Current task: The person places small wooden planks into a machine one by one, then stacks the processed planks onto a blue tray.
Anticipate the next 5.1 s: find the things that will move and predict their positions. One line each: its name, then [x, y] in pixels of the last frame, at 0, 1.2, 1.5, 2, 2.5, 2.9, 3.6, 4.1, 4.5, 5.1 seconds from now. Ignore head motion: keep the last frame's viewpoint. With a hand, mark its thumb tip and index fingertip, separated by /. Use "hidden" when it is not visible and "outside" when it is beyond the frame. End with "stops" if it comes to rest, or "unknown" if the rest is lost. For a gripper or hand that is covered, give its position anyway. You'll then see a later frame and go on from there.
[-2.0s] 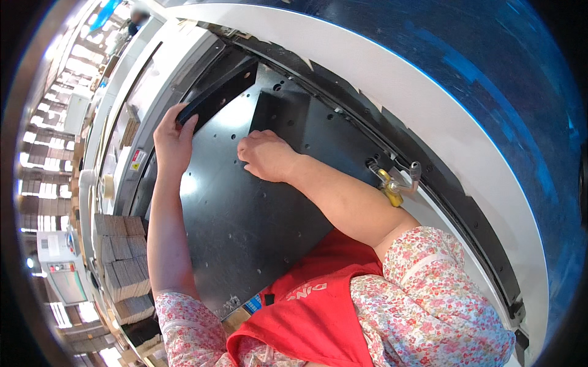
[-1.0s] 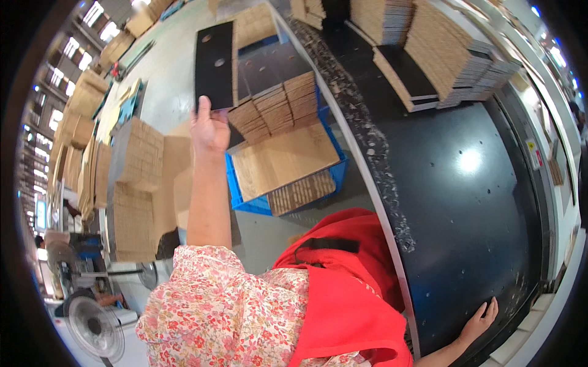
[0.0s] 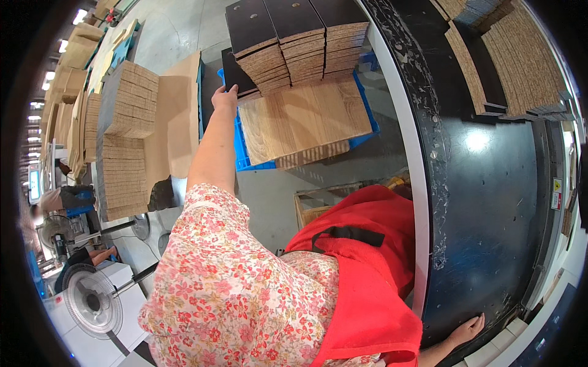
black wooden plank with two round holes: [235, 73] [227, 83] [227, 82] [234, 85] [243, 91] [254, 97] stops
plain black wooden plank: [481, 68] [481, 68] [481, 68] [481, 68] [459, 45] [487, 91] [521, 228] [496, 293] [491, 287] [489, 287]
left hand: [236, 85]/[225, 87] [237, 95]/[224, 85] [239, 96]/[226, 84] [333, 121]/[346, 105] [452, 47]/[443, 46] [449, 101]/[456, 92] [508, 211]/[517, 203] [485, 285]/[491, 289] [504, 233]/[513, 227] [499, 231]/[506, 223]
right hand: [478, 317]/[483, 314] [476, 315]/[481, 312] [474, 315]/[479, 313] [481, 303]/[486, 301] [483, 301]/[488, 298] [481, 304]/[485, 300] [485, 304]/[491, 303] [484, 299]/[490, 298] [482, 298]/[487, 298] [476, 299]/[486, 300]

